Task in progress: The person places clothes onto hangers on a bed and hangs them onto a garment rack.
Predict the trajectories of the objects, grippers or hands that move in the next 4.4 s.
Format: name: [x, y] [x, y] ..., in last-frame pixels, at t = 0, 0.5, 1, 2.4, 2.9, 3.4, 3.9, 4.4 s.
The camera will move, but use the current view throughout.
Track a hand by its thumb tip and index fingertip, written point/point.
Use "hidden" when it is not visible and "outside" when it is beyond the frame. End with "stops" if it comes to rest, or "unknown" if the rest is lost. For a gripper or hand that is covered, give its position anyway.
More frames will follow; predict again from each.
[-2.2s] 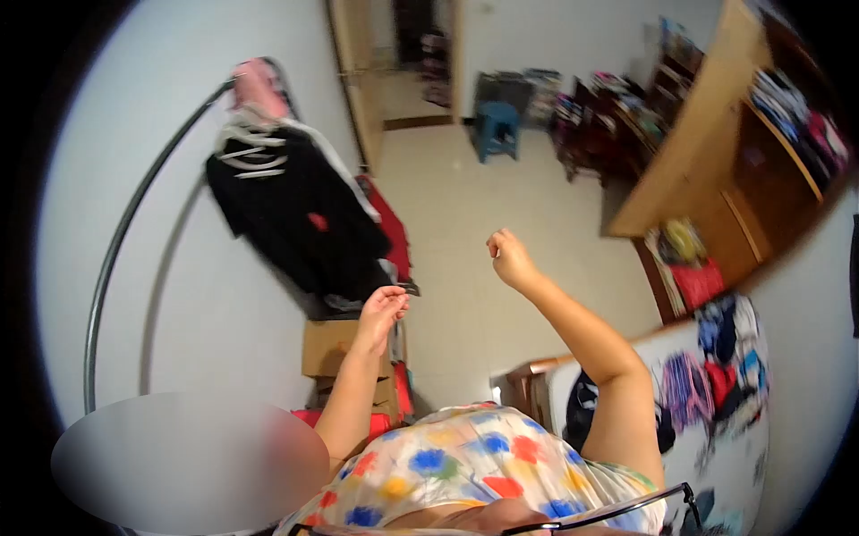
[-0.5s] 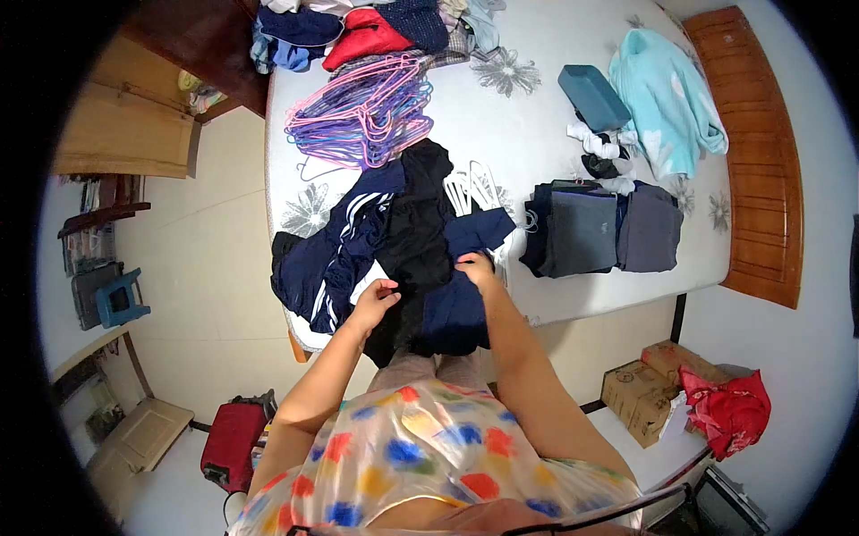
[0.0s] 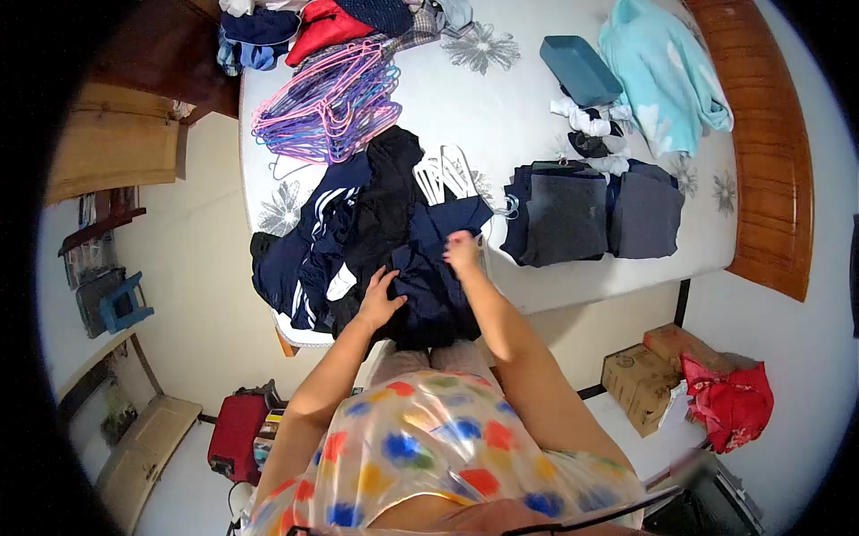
black textured knit top: [360, 297] [360, 297] [360, 297] [369, 315] [368, 390] [465, 459] [507, 471] [525, 459]
white plastic hanger: hidden [481, 241] [500, 179] [465, 354] [447, 413] [491, 461] [589, 426] [581, 451]
left hand: [405, 299]/[396, 271] [413, 326]/[403, 309] [406, 325]/[396, 307] [345, 318]/[344, 303] [326, 421]/[314, 388] [465, 514]/[426, 486] [498, 503]/[484, 492] [542, 500]/[544, 473]
right hand: [449, 242]/[447, 237] [465, 247]/[481, 241] [509, 222]/[515, 215] [493, 367]/[489, 360] [442, 430]/[438, 413] [477, 464]/[482, 466] [568, 435]/[576, 421] [553, 461]/[572, 457]

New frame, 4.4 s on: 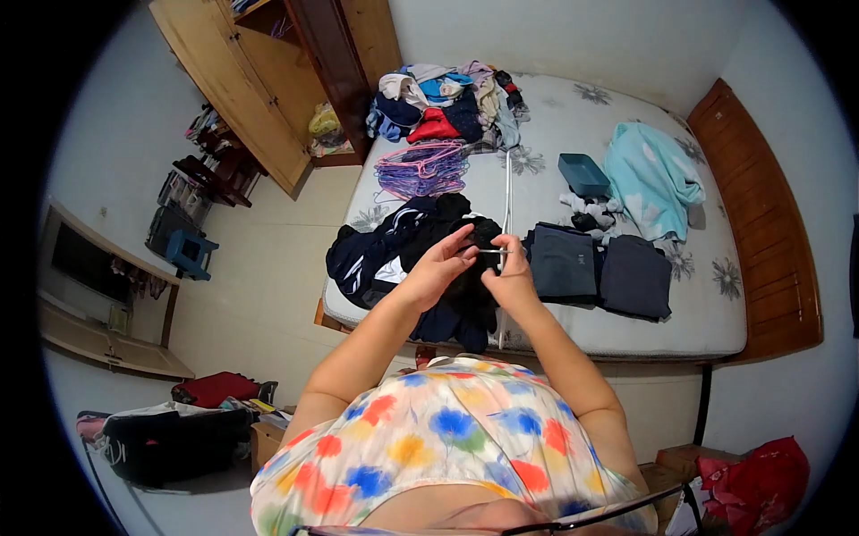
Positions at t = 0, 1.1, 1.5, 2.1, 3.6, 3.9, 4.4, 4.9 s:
black textured knit top: [470, 275] [480, 231] [507, 242] [508, 284] [496, 239] [474, 231] [403, 238] [352, 269]
white plastic hanger: [506, 241] [579, 194] [588, 181] [537, 213] [588, 168] [567, 150] [489, 163] [383, 212]
left hand: [470, 261]/[473, 227] [415, 178]/[412, 167] [410, 234]/[409, 220] [501, 239]/[500, 212] [407, 177]/[401, 187] [394, 179]/[388, 190] [350, 185]/[358, 181] [377, 219]/[379, 202]
right hand: [489, 269]/[498, 242] [587, 227]/[589, 207] [589, 211]/[595, 200] [543, 241]/[539, 231] [591, 173]/[592, 155] [570, 164]/[570, 144] [494, 174]/[491, 155] [375, 227]/[388, 198]

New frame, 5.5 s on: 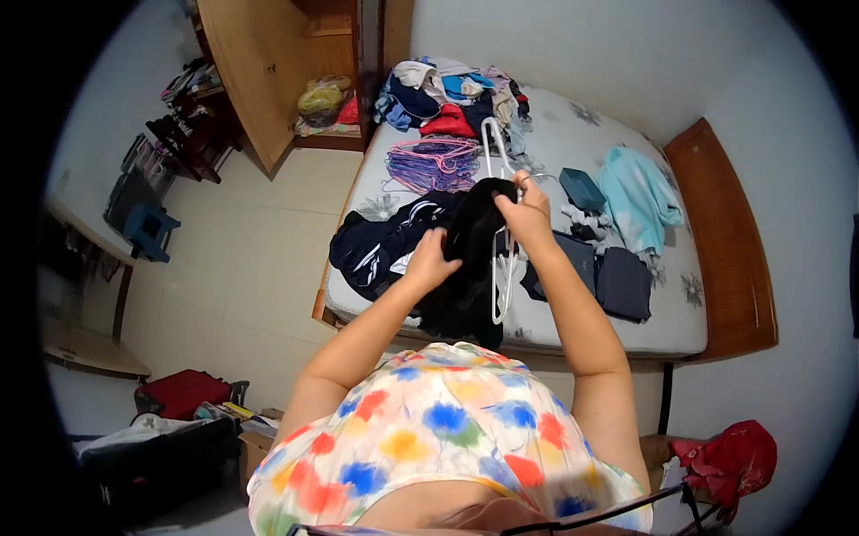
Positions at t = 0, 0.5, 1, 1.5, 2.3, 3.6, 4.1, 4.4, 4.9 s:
black textured knit top: [472, 255] [486, 260] [507, 269] [557, 266] [548, 283] [530, 268] [504, 256] [499, 268] [519, 266]
white plastic hanger: [505, 214] [569, 223] [553, 259] [558, 258] [587, 258] [571, 196] [555, 157] [557, 176] [528, 212]
left hand: [458, 262]/[444, 234] [443, 242]/[445, 239] [470, 217]/[456, 216] [547, 242]/[543, 214] [553, 250]/[555, 240] [523, 203]/[507, 203] [495, 182]/[484, 181] [494, 192]/[485, 197] [473, 223]/[456, 223]
right hand: [498, 194]/[509, 187] [574, 214]/[576, 204] [579, 260]/[569, 253] [561, 256]/[550, 247] [570, 251]/[572, 248] [537, 267]/[549, 235] [527, 282]/[519, 264] [527, 260]/[526, 265] [588, 237]/[578, 219]

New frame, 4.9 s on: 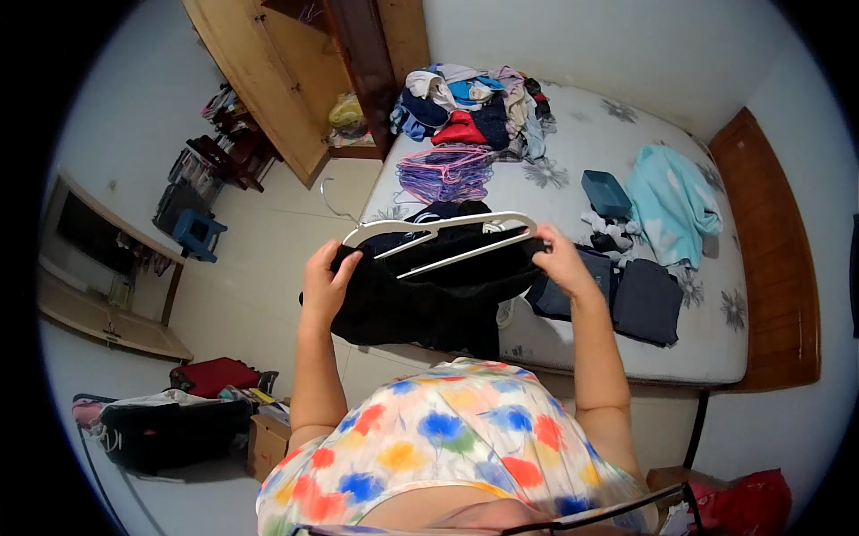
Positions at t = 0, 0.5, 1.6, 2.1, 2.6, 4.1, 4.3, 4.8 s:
black textured knit top: [423, 295] [430, 304] [428, 290] [487, 303] [546, 373] [609, 283] [596, 289] [599, 286]
white plastic hanger: [436, 236] [449, 262] [455, 227] [537, 249] [591, 333] [622, 267] stops
left hand: [359, 254]/[345, 255] [393, 268]/[382, 259] [367, 244]/[359, 238] [461, 233]/[456, 188] [571, 292]/[587, 264] [518, 312]/[518, 306] [509, 307]/[508, 302] [471, 326]/[470, 321]
right hand: [536, 259]/[525, 237] [529, 258]/[514, 223] [558, 228]/[561, 217] [611, 278]/[631, 278] [643, 380]/[662, 386] [650, 278]/[657, 280] [626, 274]/[629, 272] [520, 284]/[520, 283]

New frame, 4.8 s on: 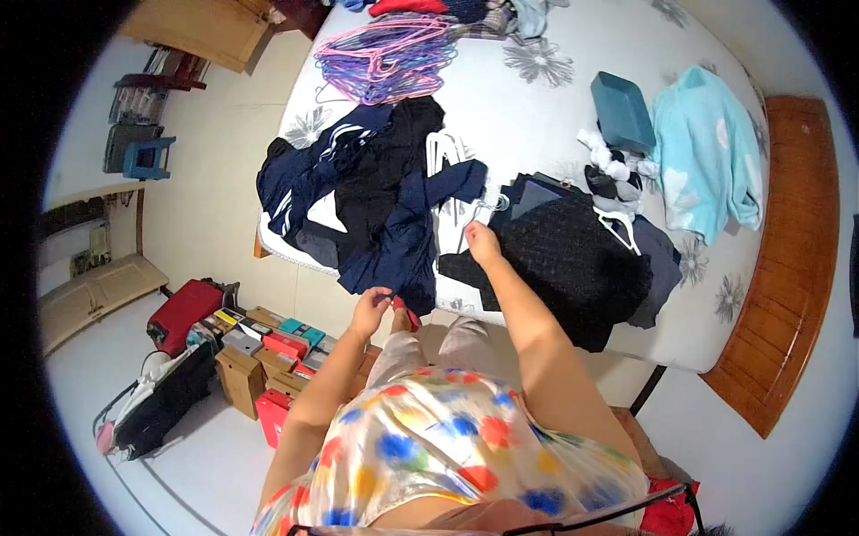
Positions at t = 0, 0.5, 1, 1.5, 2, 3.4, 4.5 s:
white plastic hanger: [463, 224] [463, 222] [487, 172] [424, 296] [435, 276] [362, 264] [502, 385]
black mock-neck shirt: [383, 174] [383, 174] [383, 174] [383, 174] [383, 174] [376, 235] [401, 266]
left hand: [388, 300]/[388, 292] [355, 316]/[356, 310] [360, 285]/[360, 274] [321, 263]/[329, 269] [362, 225]/[364, 221] [342, 283]/[325, 234] [311, 309]/[318, 274]
right hand: [466, 232]/[467, 230] [459, 246]/[458, 243] [535, 226]/[539, 203] [484, 308]/[476, 291] [477, 291]/[472, 294] [374, 298]/[377, 278] [439, 374]/[475, 373]

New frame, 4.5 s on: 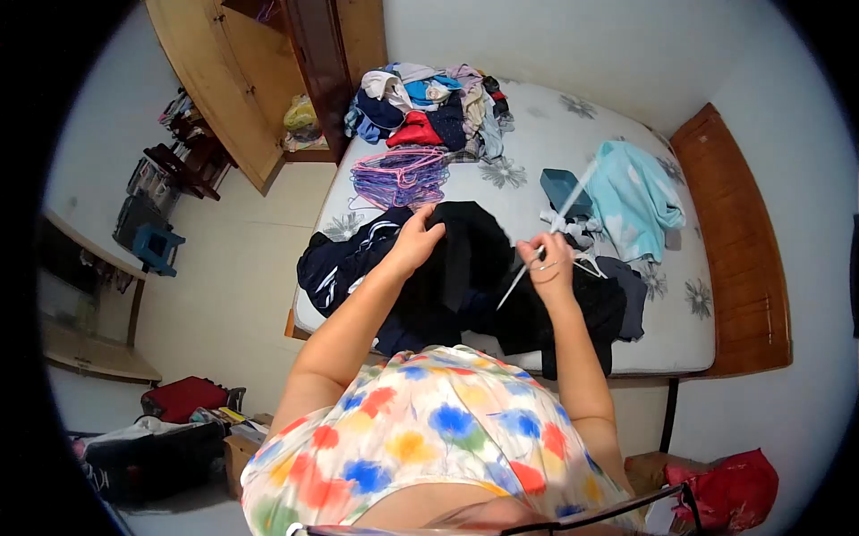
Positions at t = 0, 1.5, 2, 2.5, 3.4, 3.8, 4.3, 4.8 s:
white plastic hanger: [550, 234] [612, 283] [590, 309] [571, 316] [604, 315] [605, 319] [610, 331] [567, 289]
black mock-neck shirt: [463, 261] [531, 297] [480, 304] [506, 312] [508, 305] [525, 316] [518, 322] [491, 308]
left hand: [444, 227]/[447, 213] [517, 265]/[512, 258] [491, 258]/[486, 254] [526, 288]/[538, 270] [522, 267]/[523, 256] [560, 301]/[570, 281] [558, 312]/[556, 304] [501, 274]/[494, 272]
right hand: [519, 247]/[535, 247] [607, 283]/[611, 270] [621, 306]/[612, 298] [585, 312]/[578, 286] [599, 313]/[595, 299] [598, 316]/[595, 301] [602, 294]/[589, 289] [659, 275]/[645, 273]

